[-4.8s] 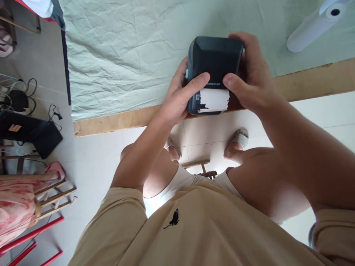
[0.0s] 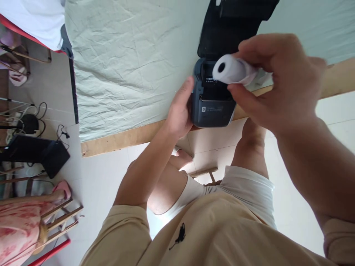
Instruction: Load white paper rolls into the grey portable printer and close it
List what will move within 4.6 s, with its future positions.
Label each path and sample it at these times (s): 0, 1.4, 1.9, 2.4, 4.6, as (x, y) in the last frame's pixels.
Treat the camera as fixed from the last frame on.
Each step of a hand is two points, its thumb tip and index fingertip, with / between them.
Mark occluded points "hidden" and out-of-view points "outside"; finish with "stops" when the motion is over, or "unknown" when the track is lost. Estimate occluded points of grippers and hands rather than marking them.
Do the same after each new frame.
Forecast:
grey portable printer: (214, 95) (218, 87) (217, 89) stops
white paper roll with narrow core: (235, 71) (222, 108) (218, 108) (219, 89) hidden
left hand: (194, 71)/(209, 83) (214, 81)/(209, 81) (190, 75)/(210, 81) (187, 74)/(207, 83) (192, 66)/(207, 86)
right hand: (229, 90)/(232, 60) (224, 93)/(235, 59) (224, 107)/(240, 55) (235, 84)/(243, 52) unknown

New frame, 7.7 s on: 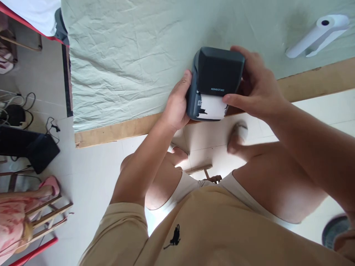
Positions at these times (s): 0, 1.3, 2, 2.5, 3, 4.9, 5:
white paper roll with narrow core: (311, 38) (311, 38) (311, 38) (313, 39) (233, 57) (219, 99) (217, 101)
white paper roll with wide black core: (212, 106) (289, 45) (252, 58) stops
left hand: (193, 66)/(209, 78) (196, 53)/(209, 80) (195, 53)/(209, 78) (196, 56)/(208, 79) (198, 53)/(208, 78) (210, 69)/(207, 75) (211, 70)/(207, 73)
right hand: (215, 103)/(226, 52) (255, 57)/(277, 49) (243, 83)/(262, 38) (281, 63)/(308, 27) (224, 78)/(228, 58) unknown

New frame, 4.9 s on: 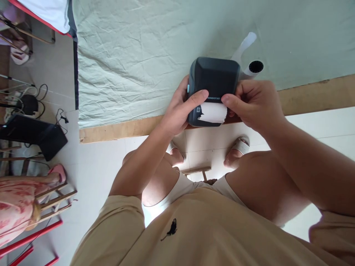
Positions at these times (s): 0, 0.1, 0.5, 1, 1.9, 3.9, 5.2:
grey portable printer: (214, 89) (215, 89) (212, 89) (215, 82) (211, 91) (211, 90) (213, 92)
white paper roll with narrow core: (212, 112) (213, 112) (214, 108) (215, 88) (328, 30) (318, 53) (318, 53)
white paper roll with wide black core: (251, 71) (251, 71) (251, 71) (251, 71) (251, 71) (263, 70) (242, 74)
left hand: (207, 79)/(206, 83) (209, 81)/(207, 80) (184, 66)/(208, 79) (187, 70)/(205, 81) (185, 72)/(200, 83) (188, 77)/(202, 83) (203, 68)/(215, 81)

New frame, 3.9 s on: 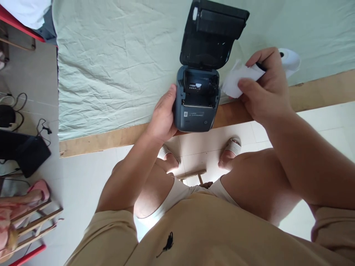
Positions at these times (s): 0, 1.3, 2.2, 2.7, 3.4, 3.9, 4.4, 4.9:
grey portable printer: (197, 96) (199, 99) (199, 95) (199, 98) (198, 96) (199, 88) (195, 94) (200, 96)
white paper roll with wide black core: (244, 77) (220, 83) (201, 101) (200, 121) (196, 118) (199, 93) (199, 93) hidden
left hand: (174, 84)/(188, 89) (187, 76)/(200, 88) (203, 101)/(191, 89) (195, 93)/(191, 87) (172, 77)/(195, 86) (171, 74)/(193, 82) (167, 68)/(196, 86) (177, 72)/(198, 89)
right hand: (235, 79)/(242, 66) (217, 85)/(207, 74) (220, 89)/(240, 45) (214, 99)/(212, 67) (200, 112)/(207, 66) (224, 79)/(223, 70) (205, 91)/(205, 96) unknown

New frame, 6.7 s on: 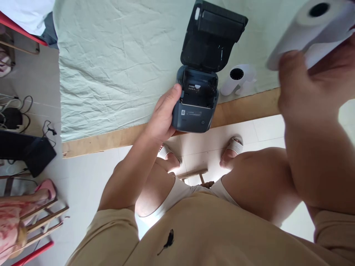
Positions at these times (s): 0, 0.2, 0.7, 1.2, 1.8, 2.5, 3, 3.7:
white paper roll with narrow core: hidden (213, 82) (193, 100) (196, 119) (196, 121) (194, 117) (195, 97) (286, 60)
left hand: (178, 84)/(194, 90) (174, 81)/(193, 90) (190, 86)/(189, 91) (196, 99)/(186, 88) (182, 84)/(187, 85) (168, 77)/(184, 94) (162, 75)/(184, 90) (167, 74)/(194, 87)

